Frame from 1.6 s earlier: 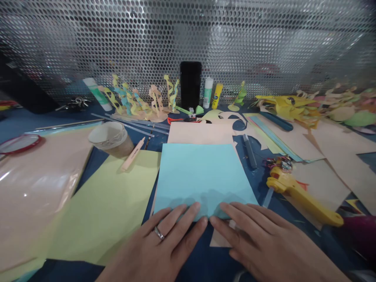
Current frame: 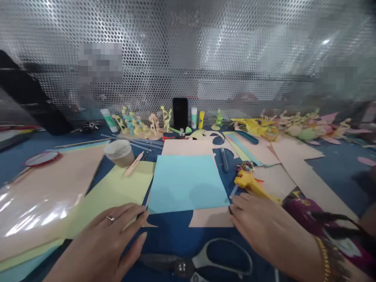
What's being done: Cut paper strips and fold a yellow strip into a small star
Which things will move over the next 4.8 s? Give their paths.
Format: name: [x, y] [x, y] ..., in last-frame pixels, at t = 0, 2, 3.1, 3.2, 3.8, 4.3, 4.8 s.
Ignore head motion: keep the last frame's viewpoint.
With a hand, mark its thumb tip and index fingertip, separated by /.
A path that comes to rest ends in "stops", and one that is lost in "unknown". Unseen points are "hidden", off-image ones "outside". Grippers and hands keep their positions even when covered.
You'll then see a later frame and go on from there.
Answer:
large light blue paper sheet: [187, 183] [196, 214] [183, 186] [188, 186] [201, 202] [208, 179] [207, 167]
left hand: [145, 236]/[155, 216] [159, 181]/[173, 186] [166, 176]/[166, 174] [164, 174]/[164, 172] [172, 183]/[165, 193] [152, 177]/[169, 179] [155, 184]/[174, 184]
right hand: [236, 217]/[238, 226] [239, 181]/[233, 179] [229, 192]/[226, 158] [232, 181]/[222, 164] [233, 166]/[232, 174] [248, 158]/[241, 160] [253, 156]/[243, 158]

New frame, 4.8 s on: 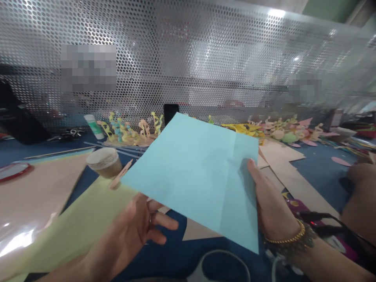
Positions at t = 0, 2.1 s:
large light blue paper sheet: [200, 174] [129, 135]
gray-handled metal scissors: [204, 271] [233, 190]
left hand: [144, 197]/[166, 195] [156, 159]/[157, 158]
right hand: [244, 161]/[235, 163] [212, 204]/[217, 226]

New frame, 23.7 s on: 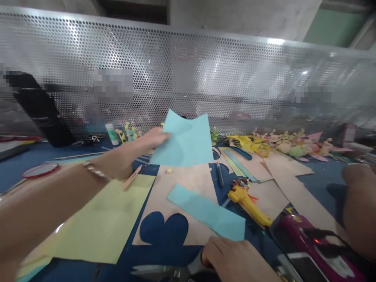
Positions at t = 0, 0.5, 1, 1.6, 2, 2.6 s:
large light blue paper sheet: [185, 143] [203, 154] stops
light blue paper strip: [207, 211] [207, 211] [217, 217] [215, 214] [188, 170] [191, 206]
gray-handled metal scissors: [181, 272] [187, 275] outside outside [174, 268] [186, 181]
left hand: [174, 136]/[172, 136] [199, 147]/[197, 140] [200, 212]/[199, 200] [201, 210]/[204, 197] [185, 167]/[183, 173] [173, 196]/[165, 209]
right hand: [210, 265]/[211, 264] [205, 268]/[206, 264] outside/[195, 270] outside/[193, 277] outside/[192, 259] [196, 187]/[196, 181]

